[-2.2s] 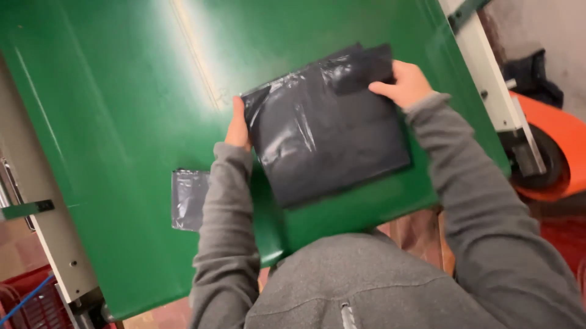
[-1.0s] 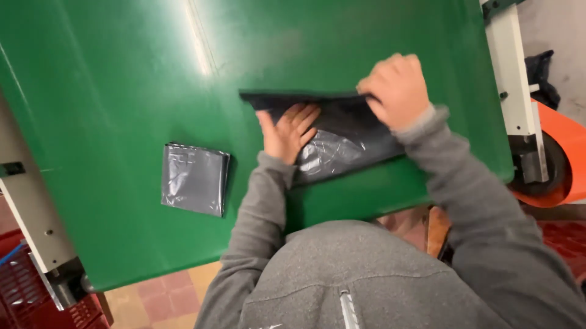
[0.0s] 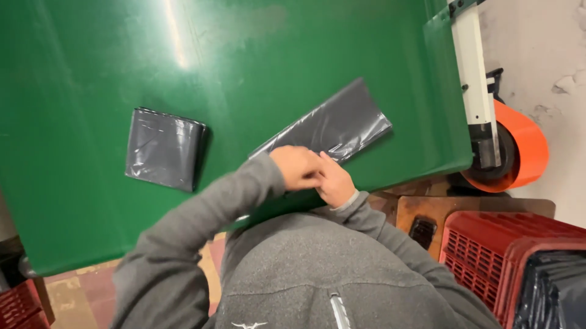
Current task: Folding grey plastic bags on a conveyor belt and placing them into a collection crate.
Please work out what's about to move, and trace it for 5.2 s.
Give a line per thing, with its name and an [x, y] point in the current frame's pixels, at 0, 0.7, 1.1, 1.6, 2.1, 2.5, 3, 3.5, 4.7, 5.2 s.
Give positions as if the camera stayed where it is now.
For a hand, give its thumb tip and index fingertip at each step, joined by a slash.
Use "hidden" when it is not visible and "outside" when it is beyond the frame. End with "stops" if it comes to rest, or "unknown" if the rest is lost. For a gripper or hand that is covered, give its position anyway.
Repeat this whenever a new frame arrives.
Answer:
grey plastic bag: [325, 133] [358, 127] [250, 139] [195, 135] [213, 208] outside outside hidden hidden hidden
grey plastic bag: [166, 149] [166, 149] [166, 149] [177, 148] [209, 217] outside hidden hidden hidden hidden
grey plastic bag: hidden hidden hidden hidden hidden hidden hidden [33, 176] [29, 198] [111, 132]
left hand: [316, 176]/[316, 168] [341, 112]/[330, 104] [201, 155]/[187, 150] [162, 133]/[136, 124] [205, 221]/[200, 209] outside/[389, 328] [383, 327]/[386, 315] [270, 304]/[256, 303] [115, 266]/[110, 257] [48, 103]/[42, 96]
right hand: [314, 178]/[306, 164] [372, 146]/[371, 145] [260, 152]/[267, 128] [193, 153]/[205, 120] [223, 226]/[228, 192] outside outside [322, 275]/[321, 260] [203, 228]/[210, 194] [220, 60]/[216, 88]

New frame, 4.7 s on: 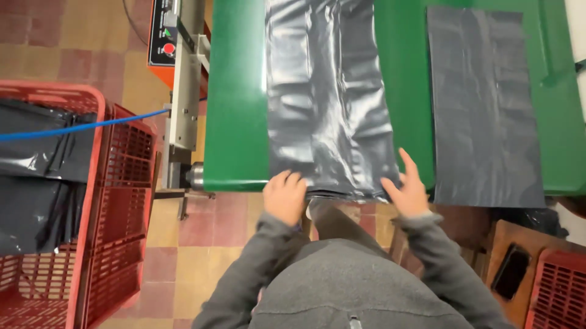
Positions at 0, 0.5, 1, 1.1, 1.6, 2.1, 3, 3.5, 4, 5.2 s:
grey plastic bag: [328, 96] [352, 82] [350, 71] [352, 68] [342, 87] [339, 99] [346, 122] [361, 116] [351, 117] [351, 117]
grey plastic bag: [483, 107] [483, 107] [483, 107] [483, 107] [483, 107] [483, 107] [483, 107] [483, 107] [490, 109] [464, 95]
left hand: [304, 193]/[306, 182] [307, 50]/[300, 45] [300, 29]/[289, 23] [318, 33]/[309, 22] [264, 70]/[295, 75] [329, 98]/[323, 72] [320, 106]/[318, 116] [388, 140]/[387, 110] [465, 191]/[479, 186] [472, 64]/[460, 51]
right hand: [383, 181]/[398, 153] [435, 54]/[417, 75] [367, 39]/[373, 20] [363, 44]/[368, 28] [384, 85]/[383, 78] [337, 105]/[342, 81] [352, 144]/[351, 142] [396, 204]/[387, 204] [472, 224]/[475, 217] [485, 66]/[490, 55]

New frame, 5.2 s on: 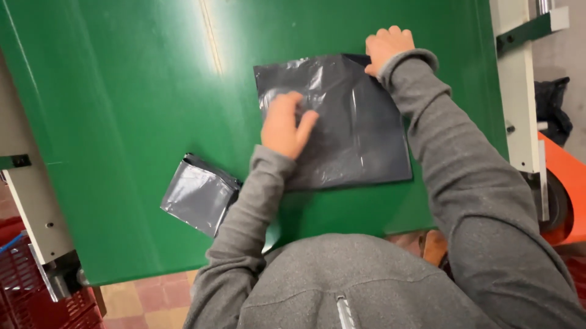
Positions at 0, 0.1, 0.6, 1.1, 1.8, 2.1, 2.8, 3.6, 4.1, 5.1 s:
grey plastic bag: [200, 195] [200, 195] [200, 195] [200, 195] [200, 195] [200, 195] [213, 191] outside outside hidden
grey plastic bag: [337, 123] [333, 120] [330, 163] [336, 171] [369, 170] [373, 185] [207, 192] outside outside outside
left hand: [309, 110]/[293, 93] [320, 121]/[316, 111] [247, 139]/[280, 139] [301, 202]/[300, 198] [346, 149]/[336, 143] [355, 180]/[347, 172] [191, 180]/[174, 169] outside outside outside
right hand: [369, 69]/[372, 51] [369, 67]/[368, 51] [379, 186]/[373, 182] [334, 214]/[323, 195] [383, 187]/[387, 191] [393, 195]/[398, 187] [226, 197]/[233, 175] outside outside outside

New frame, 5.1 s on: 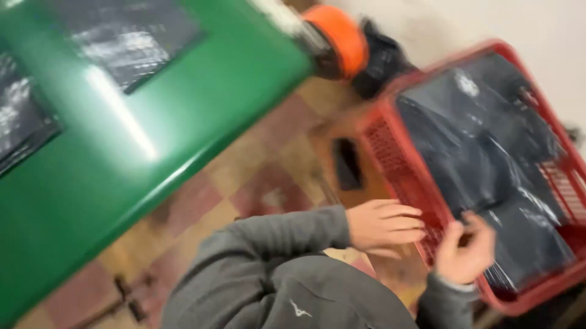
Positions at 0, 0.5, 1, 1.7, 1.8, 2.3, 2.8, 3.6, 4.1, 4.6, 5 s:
grey plastic bag: [124, 32] [108, 89] [77, 87] [136, 59] [134, 56] [122, 55] [117, 77] [154, 83] [185, 85] [189, 81] [189, 81]
grey plastic bag: [20, 114] [20, 114] [20, 114] [20, 114] [20, 114] [20, 114] [20, 114] [20, 114] [20, 114] outside outside
left hand: [398, 248]/[419, 227] [183, 176]/[176, 157] [126, 148]/[125, 143] [99, 85]/[98, 91] [96, 83]/[94, 89] [88, 83]/[125, 76] [115, 124]/[96, 115] [163, 110]/[170, 121] [165, 82]/[160, 83] [87, 208]/[47, 208] [108, 245]/[73, 227]
right hand: [451, 218]/[463, 213] [213, 175]/[192, 149] [233, 98]/[229, 92] [157, 28]/[151, 13] [156, 29]/[147, 11] [142, 31]/[137, 25] [187, 85]/[177, 80] [174, 128]/[162, 125] [216, 101]/[219, 98] [124, 180]/[127, 178] [94, 212]/[107, 181]

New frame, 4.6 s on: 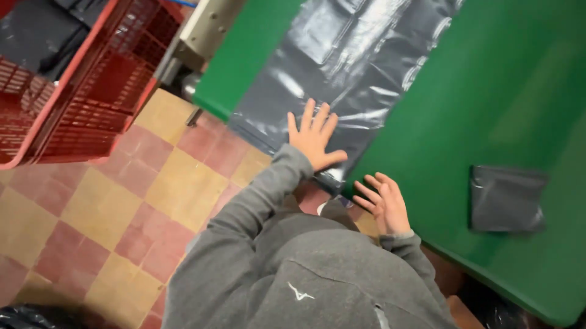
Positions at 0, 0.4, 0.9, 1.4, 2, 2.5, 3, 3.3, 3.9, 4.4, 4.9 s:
grey plastic bag: [353, 69] [349, 61] [349, 79] [379, 75] [376, 71] [359, 87] [363, 83] [374, 110] [376, 116] [408, 141] [502, 194]
left hand: [349, 159]/[336, 116] [314, 183]/[326, 151] [275, 164]/[281, 156] outside [389, 4]/outside [313, 13]/[332, 39] [312, 86]/[315, 79] [341, 137]/[340, 129] [380, 91]/[371, 78] [414, 117]/[417, 103] [524, 174]/[517, 158]
right hand: [389, 186]/[384, 174] [345, 163]/[374, 154] [353, 188]/[352, 177] [449, 54]/[458, 47] [433, 38]/[448, 23] [401, 109]/[398, 98] [379, 119]/[385, 104] [332, 137]/[332, 118] [383, 132]/[375, 131] [410, 155]/[421, 151] [525, 217]/[560, 233]

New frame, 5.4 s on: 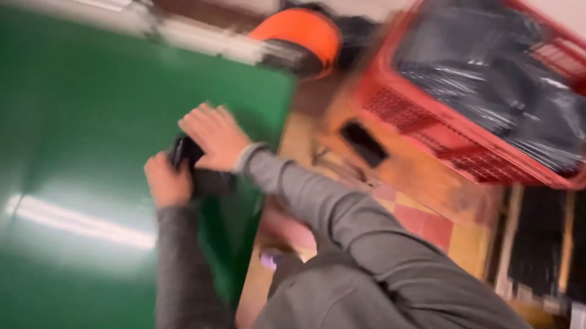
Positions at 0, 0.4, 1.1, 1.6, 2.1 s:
grey plastic bag: [197, 169] [334, 145] [488, 39] hidden hidden
grey plastic bag: [203, 169] [337, 150] [491, 35] [489, 25] hidden
left hand: [187, 163]/[172, 160] [320, 149]/[316, 128] [263, 182]/[248, 171] [264, 206]/[250, 194] [244, 288]/[204, 293]
right hand: [201, 166]/[184, 121] [350, 139]/[347, 119] [508, 42]/[518, 35] [463, 39]/[458, 23] unknown

